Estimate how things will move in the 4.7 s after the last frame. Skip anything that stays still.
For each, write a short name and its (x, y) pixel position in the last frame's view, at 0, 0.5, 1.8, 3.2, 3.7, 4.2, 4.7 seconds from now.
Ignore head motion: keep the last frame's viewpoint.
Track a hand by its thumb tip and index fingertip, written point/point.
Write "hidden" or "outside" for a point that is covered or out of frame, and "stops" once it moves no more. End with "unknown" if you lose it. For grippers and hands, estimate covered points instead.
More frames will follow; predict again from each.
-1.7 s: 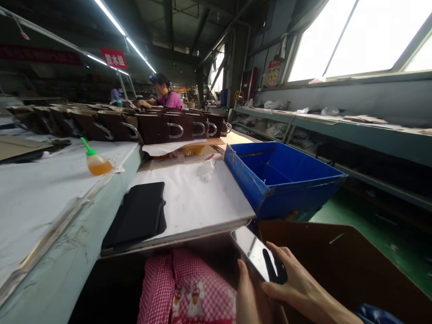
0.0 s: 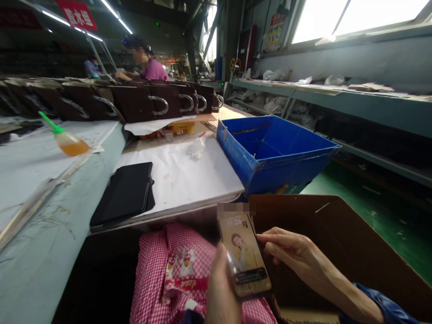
left hand: (224, 240)/(240, 234) (223, 240)/(238, 232) (220, 236)/(234, 230) (220, 236)/(235, 226) (218, 236)/(239, 228) stops
right hand: (262, 243)/(250, 243) (261, 240)/(250, 241) (256, 242)/(246, 233) (261, 244)/(249, 228) (265, 247)/(253, 229) stops

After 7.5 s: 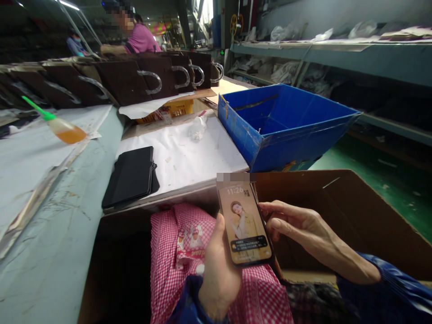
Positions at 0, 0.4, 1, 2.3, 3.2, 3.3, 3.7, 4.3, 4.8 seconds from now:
left hand: (224, 212)/(237, 207) (223, 212)/(238, 207) (222, 213)/(238, 208) (223, 214)/(241, 206) (222, 214)/(233, 211) (222, 213)/(232, 210) (222, 216)/(230, 211) (223, 215)/(240, 205) (223, 211)/(237, 209)
right hand: (266, 220)/(252, 209) (267, 218)/(253, 208) (266, 218)/(252, 208) (276, 247)/(253, 235) (283, 209)/(259, 201) (281, 215)/(255, 204) (276, 217)/(251, 208) (283, 286)/(253, 251) (271, 309)/(247, 270)

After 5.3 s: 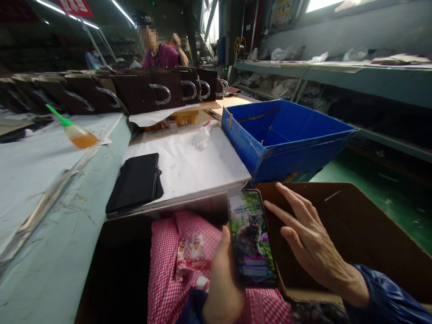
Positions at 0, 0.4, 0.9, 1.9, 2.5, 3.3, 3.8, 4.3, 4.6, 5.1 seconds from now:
black smartphone: (252, 238) (253, 237) (254, 237) (247, 233) (249, 234) (250, 234) (246, 233) stops
right hand: (280, 231)/(263, 206) (287, 228)/(271, 197) (284, 278)/(254, 243) (294, 255)/(261, 236) (286, 259)/(258, 239) (275, 310)/(244, 262) (287, 289)/(256, 256) (292, 274)/(261, 249) (292, 267)/(260, 246) (294, 267)/(261, 247)

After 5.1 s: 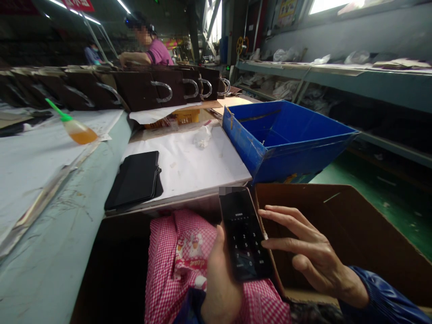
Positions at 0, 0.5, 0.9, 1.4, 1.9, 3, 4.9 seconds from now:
right hand: (296, 269)/(261, 247) (289, 275)/(256, 244) (271, 283)/(245, 243) (287, 263)/(254, 238) (281, 260)/(256, 237) (289, 288)/(259, 256) (291, 295)/(262, 267)

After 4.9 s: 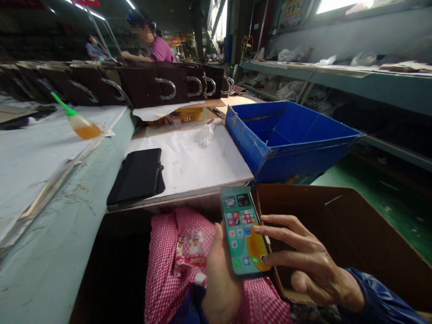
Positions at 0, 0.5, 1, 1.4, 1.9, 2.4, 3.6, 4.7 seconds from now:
black smartphone: hidden hidden hidden (248, 233) (240, 230) (220, 200) (210, 143) (209, 140)
right hand: (296, 294)/(265, 266) (296, 300)/(266, 270) (283, 321)/(249, 272) (283, 301)/(252, 261) (242, 196)/(235, 191) (214, 170)/(217, 171) unknown

